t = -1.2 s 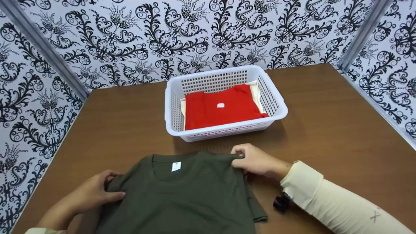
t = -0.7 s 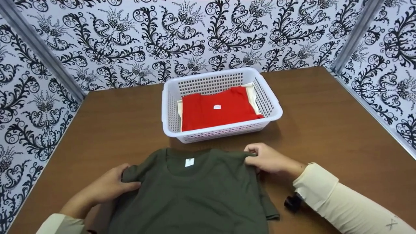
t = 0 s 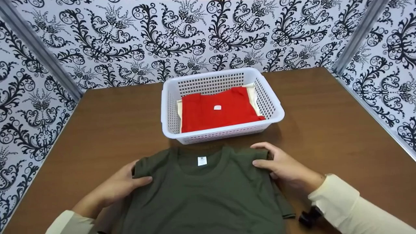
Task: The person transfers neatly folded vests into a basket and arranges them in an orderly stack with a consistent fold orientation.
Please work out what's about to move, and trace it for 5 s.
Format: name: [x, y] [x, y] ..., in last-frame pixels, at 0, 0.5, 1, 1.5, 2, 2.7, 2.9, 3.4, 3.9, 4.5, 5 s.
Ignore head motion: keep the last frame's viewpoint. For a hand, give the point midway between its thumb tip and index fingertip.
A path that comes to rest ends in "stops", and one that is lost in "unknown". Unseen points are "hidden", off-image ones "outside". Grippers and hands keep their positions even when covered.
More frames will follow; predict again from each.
folded olive green shirt: [205, 194] [205, 193] [207, 195] [210, 199] [212, 169] [217, 112] [218, 105] [220, 105] [220, 104] [222, 108] [221, 108]
left hand: [155, 173] [151, 189] [162, 199] [158, 197] [149, 162] [166, 99] [171, 93] [179, 90] [181, 91] [184, 94] [198, 103]
right hand: [253, 158] [256, 184] [244, 187] [258, 187] [273, 149] [264, 84] [262, 79] [260, 77] [260, 79] [263, 79] [231, 97]

